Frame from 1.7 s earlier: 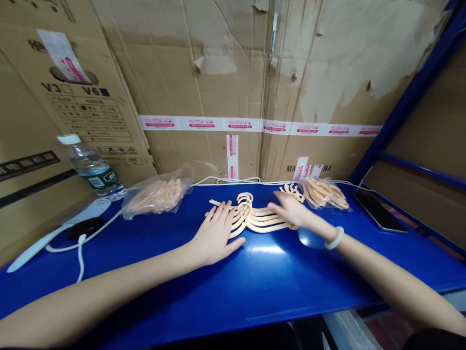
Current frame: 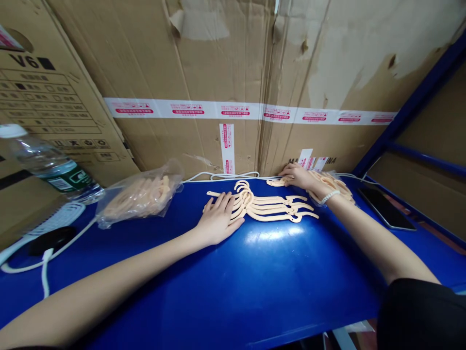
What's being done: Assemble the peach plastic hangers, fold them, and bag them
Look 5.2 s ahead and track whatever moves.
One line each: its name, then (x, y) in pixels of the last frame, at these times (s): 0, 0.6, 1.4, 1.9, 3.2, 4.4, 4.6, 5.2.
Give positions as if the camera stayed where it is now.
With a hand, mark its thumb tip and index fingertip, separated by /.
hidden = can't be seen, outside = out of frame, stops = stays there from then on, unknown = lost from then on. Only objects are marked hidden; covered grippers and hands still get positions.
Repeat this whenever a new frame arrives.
peach plastic hanger: (246, 211) (246, 211) (246, 211) (246, 204) (259, 204) (256, 204) (256, 203) (250, 206)
peach hanger end clip: hidden (289, 177) (222, 230) (194, 212) (194, 206) (191, 205) (194, 205) (188, 210)
left hand: (241, 218)/(235, 198) (247, 246)/(246, 215) (230, 229)/(228, 236) (214, 212)/(207, 215) (204, 206)/(200, 212) (206, 205)/(198, 212) (206, 205)/(200, 214) (207, 210)/(199, 217)
right hand: (284, 183)/(278, 176) (289, 175)/(285, 175) (246, 232)/(243, 231) (269, 210)/(267, 210) (275, 206)/(269, 203) (276, 208)/(271, 207) (277, 206)/(272, 205) (274, 210)/(267, 208)

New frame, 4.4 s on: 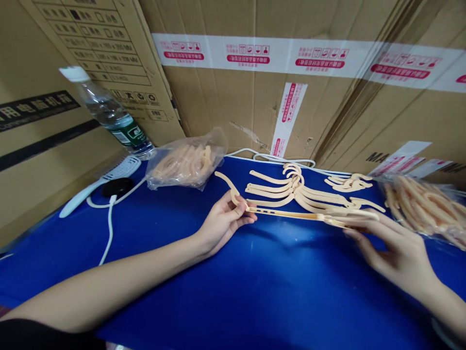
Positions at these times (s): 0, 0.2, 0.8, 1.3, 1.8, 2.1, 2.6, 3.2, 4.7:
peach plastic hanger: (320, 217) (321, 216) (312, 219) (316, 206) (308, 214) (301, 236) (301, 216) stops
peach hanger end clip: (233, 191) (236, 191) (229, 196) (224, 199) (233, 229) (222, 245) (231, 214) stops
left hand: (253, 201)/(241, 205) (254, 203)/(244, 208) (255, 209)/(242, 211) (250, 202)/(238, 206) (278, 296)/(288, 275) (281, 301)/(285, 264) (272, 284)/(282, 241) (273, 297)/(292, 267) (272, 293)/(290, 266)
right hand: (349, 232)/(343, 228) (353, 230)/(347, 226) (347, 235)/(338, 229) (345, 236)/(339, 227) (345, 241)/(344, 242) (339, 258)/(344, 266) (339, 232)/(338, 235) (392, 213)/(390, 215) (313, 280)/(310, 286)

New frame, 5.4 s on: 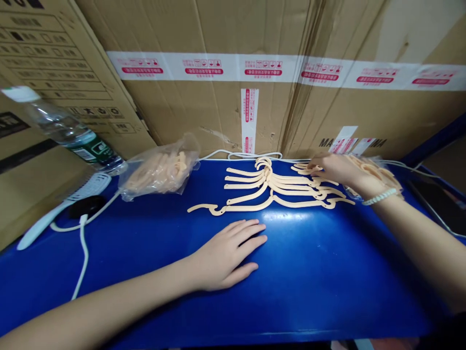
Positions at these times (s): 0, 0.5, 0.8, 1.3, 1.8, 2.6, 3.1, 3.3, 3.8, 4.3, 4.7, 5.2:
peach plastic hanger: (267, 185) (267, 185) (267, 185) (267, 185) (267, 185) (268, 182) (298, 164) (309, 180) (306, 201) (302, 211) (294, 224) (296, 203)
peach hanger end clip: hidden hidden hidden (302, 166) (282, 193) (235, 208) (230, 193) (219, 190) (214, 196) (218, 198) (212, 199) (208, 205)
left hand: (255, 265)/(267, 241) (255, 265)/(266, 240) (255, 265)/(266, 240) (254, 266)/(269, 242) (255, 236)/(259, 214) (249, 222)/(241, 220) (239, 213)/(233, 203) (234, 210)/(228, 207) (232, 206)/(227, 210) (236, 208)/(230, 213) (235, 207)/(225, 212) (233, 204)/(226, 208)
right hand: (313, 170)/(309, 170) (312, 169)/(310, 173) (307, 166)/(303, 168) (306, 169)/(306, 174) (278, 184)/(283, 189) (279, 189)/(282, 190) (301, 179)/(304, 175) (311, 192)/(314, 194) (312, 209)/(306, 206) (311, 214)/(300, 212) (306, 226)/(293, 222) (303, 216)/(301, 209)

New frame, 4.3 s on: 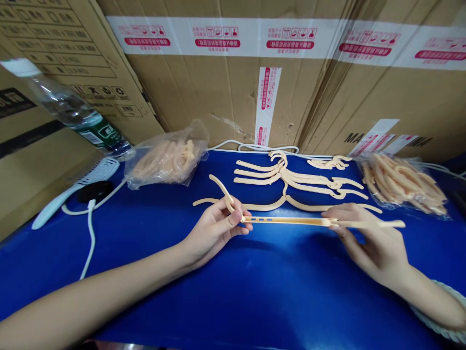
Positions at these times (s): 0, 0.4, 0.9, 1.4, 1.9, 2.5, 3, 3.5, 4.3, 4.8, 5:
peach plastic hanger: (328, 223) (316, 238) (319, 212) (301, 205) (287, 205) stops
peach hanger end clip: (227, 196) (221, 196) (216, 202) (222, 219) (214, 214) stops
left hand: (248, 212)/(240, 215) (247, 211)/(234, 213) (245, 207)/(236, 208) (259, 271)/(282, 269) (260, 258)/(268, 237) (246, 245)/(248, 260) (250, 243)/(245, 260) (252, 236)/(244, 253) (249, 235)/(250, 249) stops
right hand: (336, 226)/(324, 224) (330, 241)/(315, 234) (326, 228)/(325, 219) (315, 220)/(309, 214) (311, 218)/(305, 214) (329, 209)/(338, 225) (324, 214)/(326, 224) (348, 248)/(329, 237) (328, 217)/(320, 221) (332, 218)/(323, 215) (331, 218)/(328, 218)

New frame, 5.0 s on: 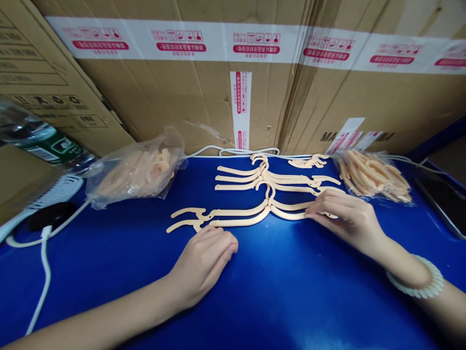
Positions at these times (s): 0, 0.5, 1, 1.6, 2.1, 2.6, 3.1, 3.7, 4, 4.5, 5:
peach plastic hanger: (262, 180) (262, 180) (262, 180) (262, 180) (262, 180) (262, 180) (262, 180) (262, 180) (263, 175) (299, 169) (305, 208)
peach hanger end clip: hidden hidden hidden hidden (313, 163) (312, 165) (243, 239) (219, 219) (214, 221) (200, 212) (198, 208)
left hand: (230, 244)/(232, 258) (230, 245)/(232, 260) (238, 254)/(239, 260) (245, 271)/(251, 258) (247, 274)/(252, 260) (243, 268)/(249, 262) (246, 258)/(251, 237) (228, 225)/(228, 230) (231, 232)/(221, 232) (223, 222)/(216, 220) (214, 217)/(207, 223)
right hand: (309, 217)/(307, 218) (323, 200)/(322, 210) (331, 179)/(329, 186) (329, 158)/(328, 164) (322, 165)/(322, 166) (318, 166)/(322, 166) (260, 249)/(264, 239) (295, 192)/(293, 190) (296, 189)/(297, 189) (322, 201)/(319, 193) (324, 209)/(320, 207)

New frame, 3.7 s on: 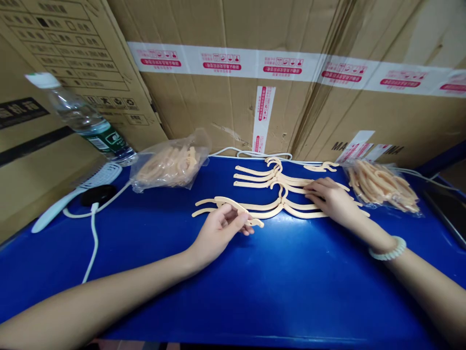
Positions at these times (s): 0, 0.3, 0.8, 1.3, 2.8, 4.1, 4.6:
peach plastic hanger: (277, 179) (278, 176) (313, 171) (318, 203) (298, 214) (286, 210) (285, 210)
peach hanger end clip: (240, 210) (235, 211) (223, 203) (222, 199) (214, 198) (218, 213) (220, 205)
left hand: (253, 211)/(249, 219) (255, 217)/(245, 218) (248, 209)/(240, 208) (244, 202)/(235, 209) (238, 203)/(222, 207) (266, 271)/(271, 238) (263, 268)/(272, 243)
right hand: (307, 193)/(304, 192) (309, 190)/(309, 190) (333, 200)/(330, 194) (334, 209)/(331, 206) (334, 215)/(325, 211) (323, 223)/(320, 225) (419, 254)/(409, 248)

